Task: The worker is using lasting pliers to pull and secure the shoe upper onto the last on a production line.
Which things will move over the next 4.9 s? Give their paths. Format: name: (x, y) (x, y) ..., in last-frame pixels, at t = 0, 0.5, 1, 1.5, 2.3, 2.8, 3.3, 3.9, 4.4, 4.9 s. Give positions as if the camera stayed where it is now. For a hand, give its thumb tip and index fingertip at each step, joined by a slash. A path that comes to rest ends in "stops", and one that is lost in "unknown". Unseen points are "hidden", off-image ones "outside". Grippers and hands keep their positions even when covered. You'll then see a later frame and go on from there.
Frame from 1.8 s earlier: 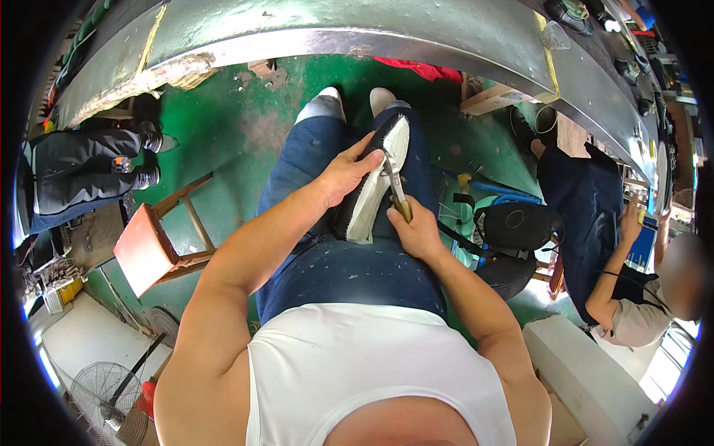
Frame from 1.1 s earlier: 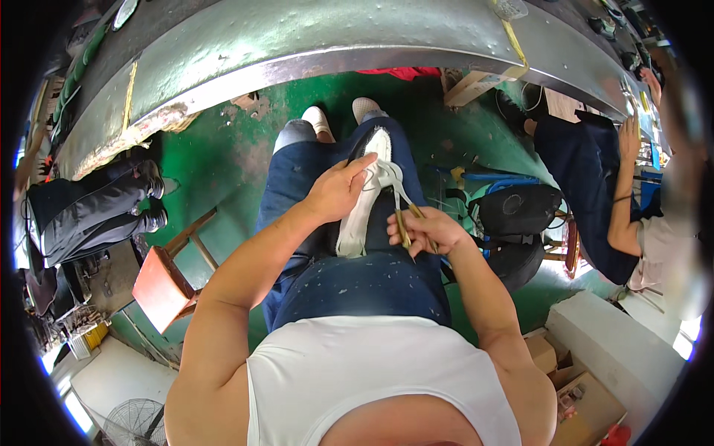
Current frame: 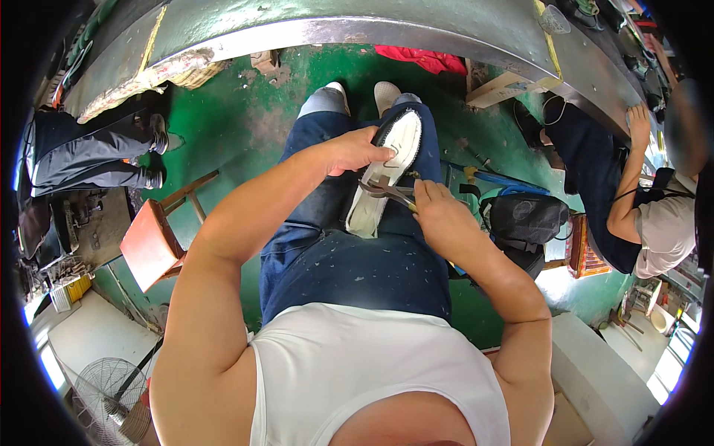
metal lasting pliers: (396, 194) (391, 190) (409, 210) (409, 170) (403, 225) (397, 206) (425, 200) (430, 161) (435, 153) (430, 145)
black shoe on green last: (384, 173) (376, 168) (386, 174) (381, 174) (386, 172) (384, 172) (342, 152) outside outside outside
left hand: (397, 156)/(397, 144) (380, 147)/(381, 138) (398, 177)/(395, 136) (390, 172)/(377, 134) (371, 203)/(360, 162) (372, 215)/(360, 156) (351, 113)/(355, 107) outside outside unknown
right hand: (414, 216)/(420, 188) (397, 206)/(403, 193) (421, 231)/(425, 218) (414, 186)/(417, 190) (412, 241)/(421, 239) (404, 221)/(413, 222) (434, 206)/(417, 216) (441, 164)/(421, 180) (437, 134)/(423, 142) (437, 123)/(420, 138)

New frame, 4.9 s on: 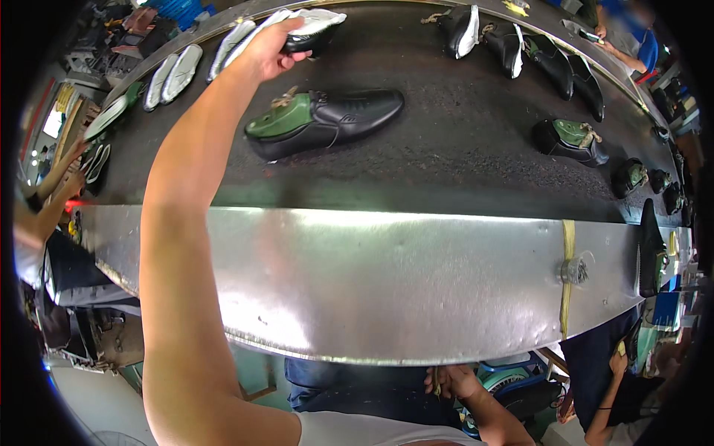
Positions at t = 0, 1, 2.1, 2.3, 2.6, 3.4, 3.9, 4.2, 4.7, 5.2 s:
metal lasting pliers: (436, 380) (437, 390) outside outside (368, 431) outside (388, 431) (402, 411) (430, 419) (397, 423)
black shoe on green last: (309, 31) (367, 420) outside outside (336, 445) outside (350, 439) (373, 414) (389, 415) (390, 405)
left hand: (304, 19)/(308, 34) (361, 401)/(356, 395) (349, 443)/(348, 419) outside/(343, 423) (332, 428)/(331, 412) outside/(342, 440) (349, 427)/(341, 405) (356, 417)/(369, 391) (368, 433)/(376, 396) (362, 393)/(376, 384)
right hand: (445, 360)/(428, 369) (416, 412)/(429, 393) outside outside outside/(372, 438) outside outside/(390, 434) (379, 418)/(396, 402) (427, 440)/(433, 424) (407, 441)/(407, 426)

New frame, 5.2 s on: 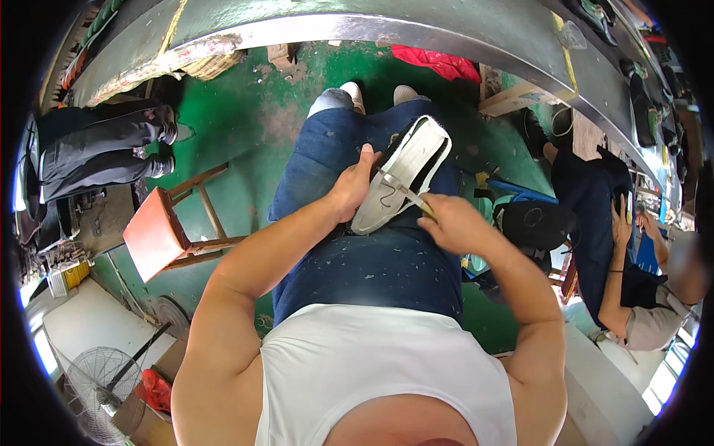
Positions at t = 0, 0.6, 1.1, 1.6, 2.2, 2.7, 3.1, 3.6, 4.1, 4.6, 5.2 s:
metal lasting pliers: (409, 195) (434, 174) (431, 155) (477, 179) (431, 172) (423, 172) (422, 179) (440, 143) (421, 194) (421, 210) (424, 220)
black shoe on green last: (399, 175) (401, 173) (400, 170) (405, 145) (398, 166) (396, 174) (393, 163) (396, 175) (396, 170) (402, 174) (406, 174)
left hand: (368, 146)/(380, 158) (392, 169)/(401, 142) (399, 189)/(411, 146) (385, 170)/(402, 100) (388, 125)/(401, 140) (400, 139)/(398, 135) (409, 140)/(395, 128) (420, 152)/(403, 139) (417, 148)/(407, 139) (408, 182)/(398, 135) (392, 199)/(385, 151)
right hand: (423, 224)/(421, 202) (439, 200)/(444, 183) (437, 176)/(440, 169) (469, 191)/(461, 184) (446, 200)/(447, 169) (422, 194)/(426, 195) (419, 190)/(410, 197) (444, 160)/(445, 173) (432, 213)/(436, 201) (431, 232)/(437, 230) (432, 238)/(439, 240)

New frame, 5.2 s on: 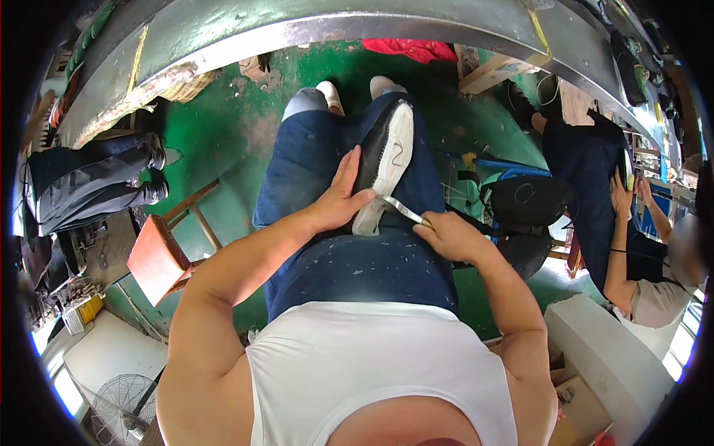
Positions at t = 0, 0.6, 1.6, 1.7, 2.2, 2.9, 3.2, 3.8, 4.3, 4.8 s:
metal lasting pliers: (407, 212) (411, 189) (411, 206) (413, 200) stops
black shoe on green last: (383, 167) (378, 163) (346, 74) (347, 73) (345, 73) (339, 65) (336, 56) outside outside outside
left hand: (371, 195)/(358, 147) (371, 209)/(346, 148) (295, 69)/(353, 73) (294, 68)/(352, 72) (297, 68)/(341, 71) (286, 38)/(343, 29) (287, 29)/(339, 19) outside outside outside
right hand: (416, 229)/(426, 230) (412, 210)/(417, 215) (414, 220)/(422, 193) (405, 198)/(410, 173) (339, 41)/(354, 40) (357, 129)/(362, 60) (360, 86)/(352, 53) (450, 9)/outside (456, 23)/outside (465, 32)/(478, 10)

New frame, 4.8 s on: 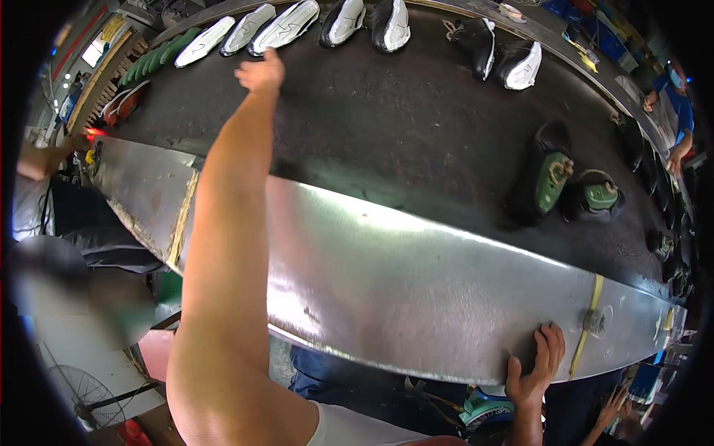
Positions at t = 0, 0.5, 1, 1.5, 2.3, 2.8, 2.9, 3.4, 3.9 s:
metal lasting pliers: (428, 397) (428, 397) (428, 397) (428, 397) (421, 422) (410, 403) (409, 402) (412, 380) (440, 377)
black shoe on green last: (284, 28) (285, 19) (293, 67) (304, 405) (395, 429) outside outside outside (382, 439)
left hand: (273, 47)/(244, 65) (275, 36)/(262, 49) (257, 79)/(264, 85) (281, 397)/(280, 342) (429, 407)/(433, 372) (378, 434)/(391, 410) (377, 434)/(391, 411) (378, 421)/(389, 405) (393, 411)/(406, 393)
right hand: (514, 360)/(539, 336) (514, 359)/(538, 334) (514, 348)/(536, 330) (463, 389)/(483, 377) outside outside outside (400, 443)/(410, 437) outside/(415, 445)

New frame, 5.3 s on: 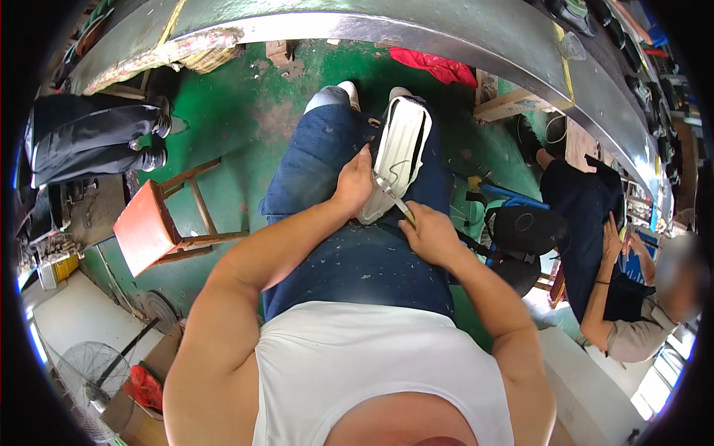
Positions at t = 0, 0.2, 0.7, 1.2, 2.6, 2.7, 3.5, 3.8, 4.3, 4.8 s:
metal lasting pliers: (398, 202) (411, 188) (431, 159) (420, 147) (417, 174) (417, 177) (410, 170) (410, 183) (448, 178) (435, 181)
left hand: (366, 150)/(370, 148) (369, 153)/(368, 141) (388, 163)/(396, 133) (383, 186)/(375, 140) (383, 157)/(376, 160) (384, 158)/(377, 161) (387, 131)/(397, 127) (395, 134)/(399, 129) (407, 143)/(401, 136) (407, 146)/(410, 143)
right hand: (407, 223)/(413, 209) (426, 209)/(429, 184) (438, 182)/(443, 180) (421, 164)/(431, 161) (417, 202)/(417, 197) (418, 204)/(418, 198) (403, 190)/(410, 197) (401, 190)/(396, 203) (447, 193)/(439, 203) (441, 207)/(445, 208)

